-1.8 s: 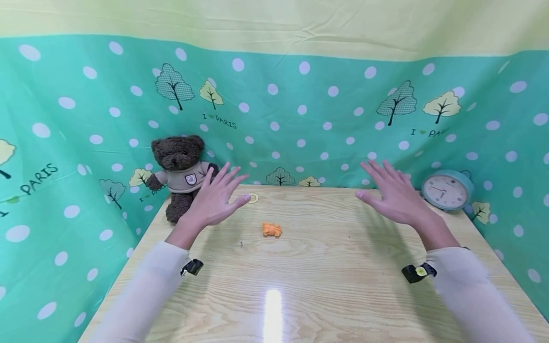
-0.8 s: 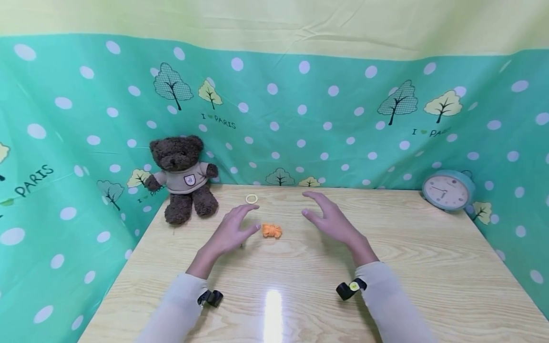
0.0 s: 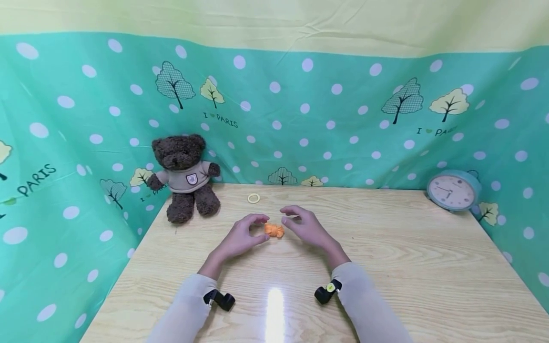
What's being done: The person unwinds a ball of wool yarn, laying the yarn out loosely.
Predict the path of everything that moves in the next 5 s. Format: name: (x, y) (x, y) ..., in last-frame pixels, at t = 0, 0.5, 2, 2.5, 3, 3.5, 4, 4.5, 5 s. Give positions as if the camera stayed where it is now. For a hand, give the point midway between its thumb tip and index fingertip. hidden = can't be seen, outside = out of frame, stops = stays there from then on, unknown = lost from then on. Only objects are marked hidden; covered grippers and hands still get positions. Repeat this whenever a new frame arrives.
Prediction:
orange ball of wool yarn: (274, 231) (273, 229) (283, 223) (289, 221) (286, 215) (284, 216) (280, 213) (278, 211) (276, 210)
left hand: (265, 229) (266, 232) (276, 228) (280, 225) (278, 221) (275, 219) (271, 217) (269, 214) (268, 214)
right hand: (278, 216) (274, 223) (282, 216) (301, 218) (320, 219) (337, 213) (352, 207) (378, 199) (392, 197)

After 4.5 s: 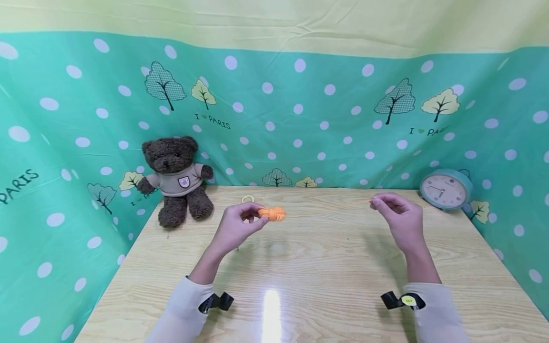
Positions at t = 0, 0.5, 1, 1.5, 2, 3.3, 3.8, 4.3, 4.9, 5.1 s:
right hand: (373, 199) (387, 197) (404, 195) (420, 195) (436, 197) (476, 210) (481, 221) (477, 225) (461, 233) (460, 232)

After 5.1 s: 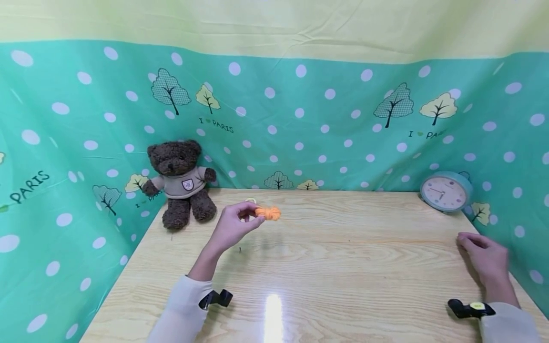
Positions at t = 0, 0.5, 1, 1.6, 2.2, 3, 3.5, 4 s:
right hand: (460, 233) (435, 215) (360, 200) (309, 206) (282, 223) (296, 217) (310, 215) (333, 211)

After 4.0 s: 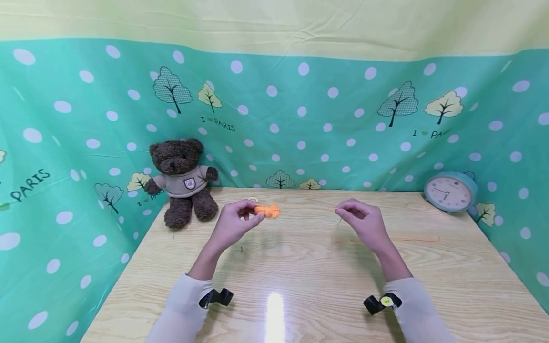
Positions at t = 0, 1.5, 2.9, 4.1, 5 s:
right hand: (336, 211) (384, 210) (423, 213) (457, 215) (475, 222)

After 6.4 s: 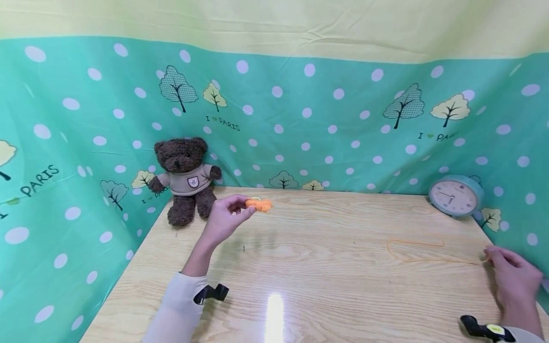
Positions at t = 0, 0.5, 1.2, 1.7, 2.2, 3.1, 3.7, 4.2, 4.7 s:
orange ball of wool yarn: (259, 205) (265, 208) (267, 209) (266, 209) (266, 210) (270, 212) (269, 215) (267, 210) (268, 209)
left hand: (251, 207) (257, 211) (257, 211) (257, 211) (257, 211) stops
right hand: (493, 245) (477, 244) (434, 208) (365, 199) (323, 201) (289, 218) (297, 215) (315, 208) (330, 206)

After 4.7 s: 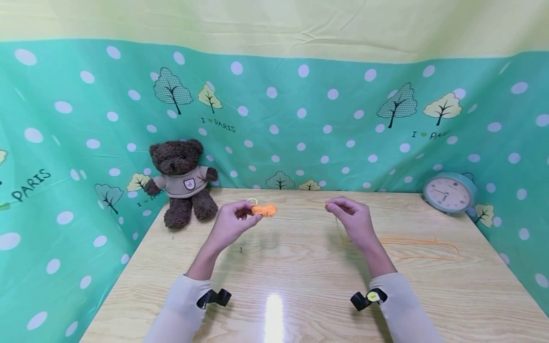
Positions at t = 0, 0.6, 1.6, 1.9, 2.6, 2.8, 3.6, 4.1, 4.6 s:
right hand: (326, 205) (344, 206) (376, 200) (384, 197) (406, 196) (411, 196) (431, 197) (437, 197) (447, 197)

